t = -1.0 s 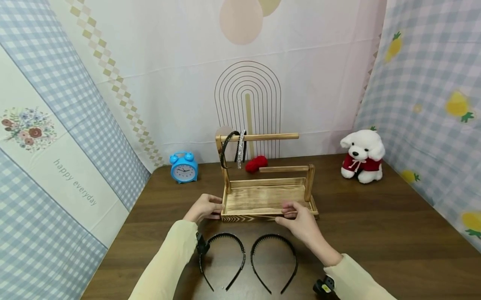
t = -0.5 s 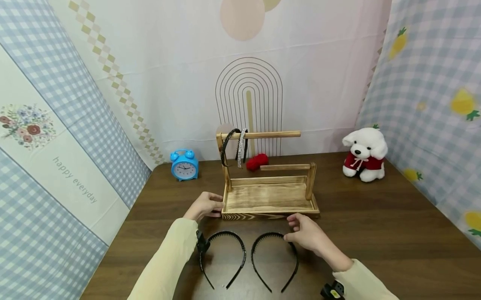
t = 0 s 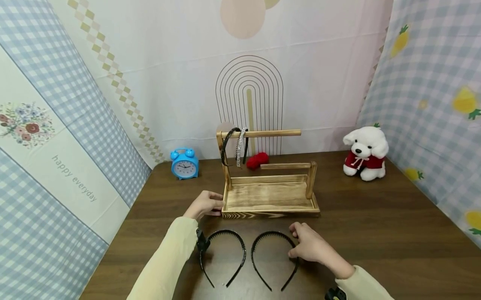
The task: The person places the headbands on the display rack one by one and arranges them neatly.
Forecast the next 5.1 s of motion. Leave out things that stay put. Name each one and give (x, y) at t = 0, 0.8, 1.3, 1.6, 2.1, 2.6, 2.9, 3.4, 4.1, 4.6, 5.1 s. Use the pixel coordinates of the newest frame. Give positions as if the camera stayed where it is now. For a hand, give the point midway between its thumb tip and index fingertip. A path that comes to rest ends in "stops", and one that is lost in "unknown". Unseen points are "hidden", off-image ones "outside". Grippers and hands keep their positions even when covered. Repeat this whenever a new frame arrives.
black toothed headband: (274, 257) (274, 258) (272, 256) (268, 251) (268, 237) (270, 221) (269, 215) (266, 207) (267, 199) (266, 193) (265, 188)
right hand: (290, 242) (292, 243) (288, 243) (286, 241) (286, 229) (288, 217) (288, 213) (284, 209) (282, 200) (280, 196) (278, 192)

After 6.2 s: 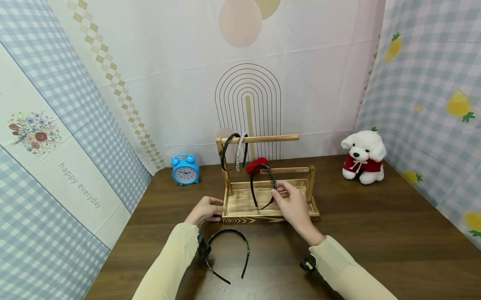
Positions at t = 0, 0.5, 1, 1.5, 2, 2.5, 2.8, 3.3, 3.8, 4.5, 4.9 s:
black toothed headband: (264, 186) (269, 184) (274, 184) (279, 184) (282, 184) (287, 183) (289, 183) (294, 183) (298, 183) stops
right hand: (273, 188) (278, 186) (282, 187) (286, 186) (289, 187) (293, 187) (295, 187) (300, 186) (304, 185) stops

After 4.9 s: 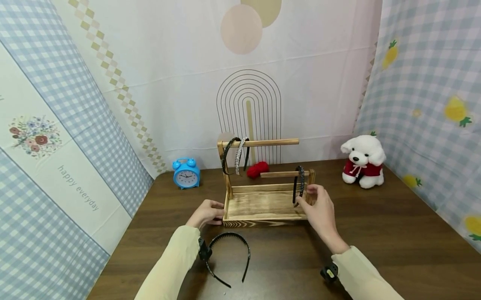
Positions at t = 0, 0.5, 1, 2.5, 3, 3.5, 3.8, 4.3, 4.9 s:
right hand: (305, 191) (306, 193) (304, 200) (275, 222) (265, 230) (255, 238) (250, 241) (247, 244) (246, 243)

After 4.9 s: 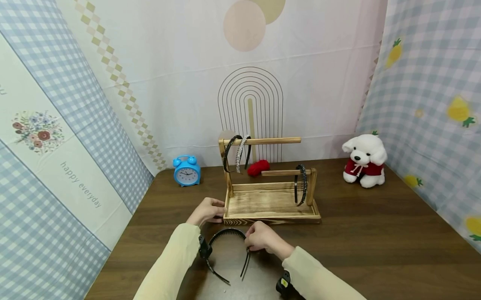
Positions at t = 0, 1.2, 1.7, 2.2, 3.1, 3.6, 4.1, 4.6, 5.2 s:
black headband with rhinestones: (228, 253) (229, 251) (239, 237) (247, 222) (255, 204) (259, 195) (260, 192) (264, 189) (269, 188)
right hand: (247, 241) (248, 239) (257, 229) (265, 218) (269, 208) (271, 201) (270, 197) (272, 196) (275, 196)

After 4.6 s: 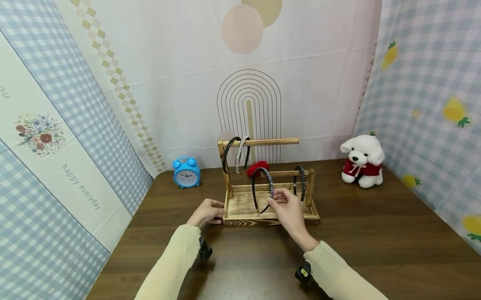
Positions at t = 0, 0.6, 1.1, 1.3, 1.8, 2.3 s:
black headband with rhinestones: (263, 189) (268, 188) (271, 188) (274, 187) (278, 186) (282, 185)
right hand: (271, 196) (274, 196) (278, 196) (279, 195) (283, 193) (285, 192)

